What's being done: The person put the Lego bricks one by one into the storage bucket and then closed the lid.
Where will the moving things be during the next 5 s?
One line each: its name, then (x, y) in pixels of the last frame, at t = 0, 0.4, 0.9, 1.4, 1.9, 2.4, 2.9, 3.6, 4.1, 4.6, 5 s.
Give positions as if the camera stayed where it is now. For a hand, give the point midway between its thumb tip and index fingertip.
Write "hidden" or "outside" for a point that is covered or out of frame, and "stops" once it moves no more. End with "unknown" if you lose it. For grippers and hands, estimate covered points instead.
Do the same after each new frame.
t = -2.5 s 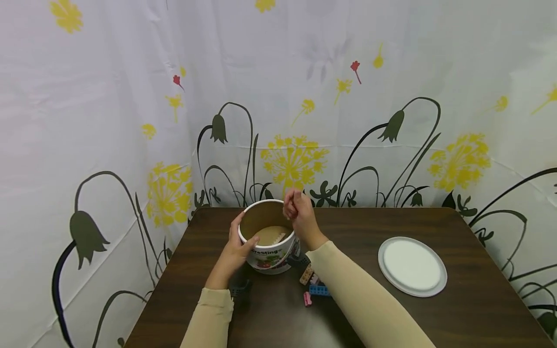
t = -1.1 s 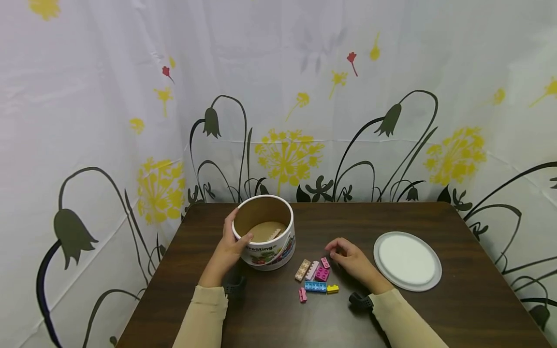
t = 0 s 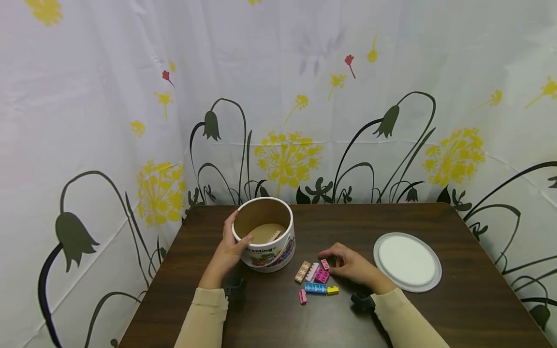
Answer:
small pink Lego brick: (325, 264) (324, 264) (331, 250) (331, 253) (315, 225) (265, 199) (262, 204) hidden hidden hidden hidden
right hand: (312, 262) (311, 262) (316, 250) (319, 248) (300, 215) (257, 189) (254, 195) (255, 194) (255, 197) (265, 219) (282, 230)

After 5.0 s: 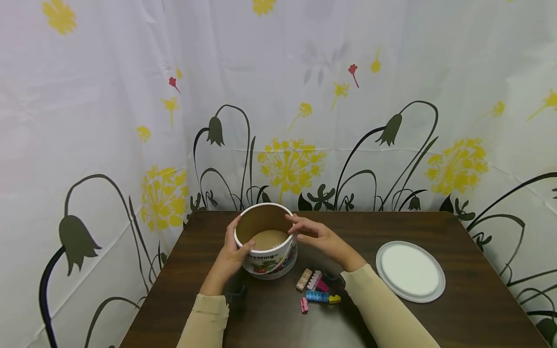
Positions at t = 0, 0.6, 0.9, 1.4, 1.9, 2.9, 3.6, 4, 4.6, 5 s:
long pale pink Lego brick: (314, 280) (314, 280) (314, 280) (314, 280) (314, 277) (318, 275) (315, 273) (316, 272) (323, 250) (332, 251)
right hand: (284, 236) (314, 256) (310, 262) (307, 268) (307, 269) (309, 264) (308, 266) (306, 269) (314, 250) (320, 238)

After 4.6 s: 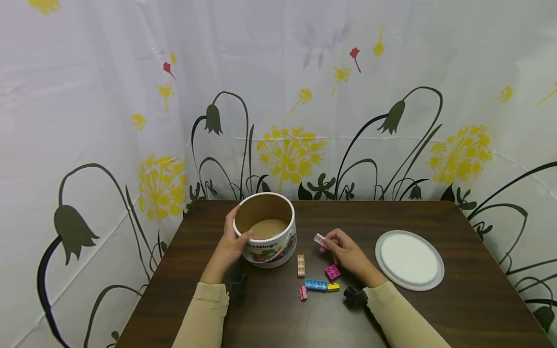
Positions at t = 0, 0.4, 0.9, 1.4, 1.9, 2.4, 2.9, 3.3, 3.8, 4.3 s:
long pale pink Lego brick: (322, 241) (331, 241) (296, 217) (259, 199) (264, 196) (257, 232) stops
right hand: (314, 240) (319, 228) (287, 204) (250, 189) (251, 187) (251, 188) (262, 181) (260, 206) (273, 212) (308, 243)

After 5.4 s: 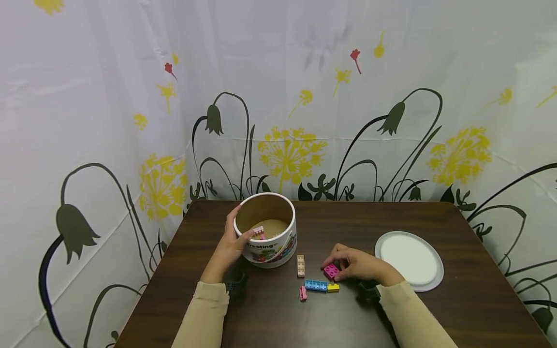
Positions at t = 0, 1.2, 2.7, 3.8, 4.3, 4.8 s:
square magenta Lego brick: (332, 272) (332, 235) (271, 190) (268, 236) stops
right hand: (316, 269) (319, 229) (261, 180) (260, 196) (268, 212) (293, 227)

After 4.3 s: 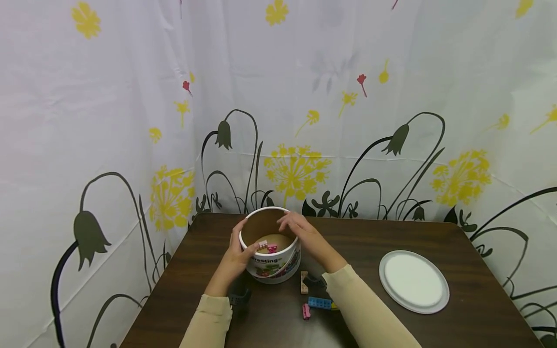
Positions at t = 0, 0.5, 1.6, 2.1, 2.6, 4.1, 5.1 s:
long tan Lego brick: (304, 282) (304, 282) (305, 283) (315, 275) (312, 271) (281, 197) (271, 210)
right hand: (275, 225) (299, 241) (297, 278) (303, 275) (304, 269) (275, 191) (262, 197)

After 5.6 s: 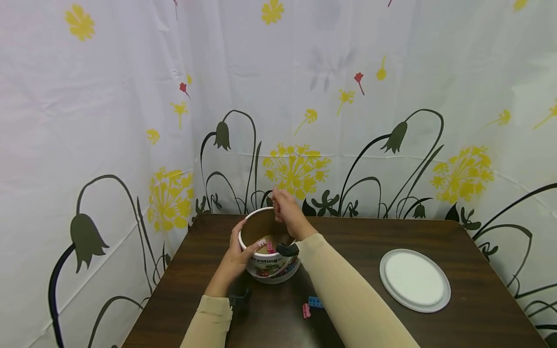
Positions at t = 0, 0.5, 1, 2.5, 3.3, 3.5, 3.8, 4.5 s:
long tan Lego brick: (275, 225) (280, 240) stops
long blue Lego brick: (315, 302) (315, 302) (315, 302) (320, 298) (334, 264) (333, 264) (336, 259) (269, 209)
right hand: (263, 194) (273, 199) (297, 225) (304, 296) (322, 258) (324, 259) (321, 250) (263, 202)

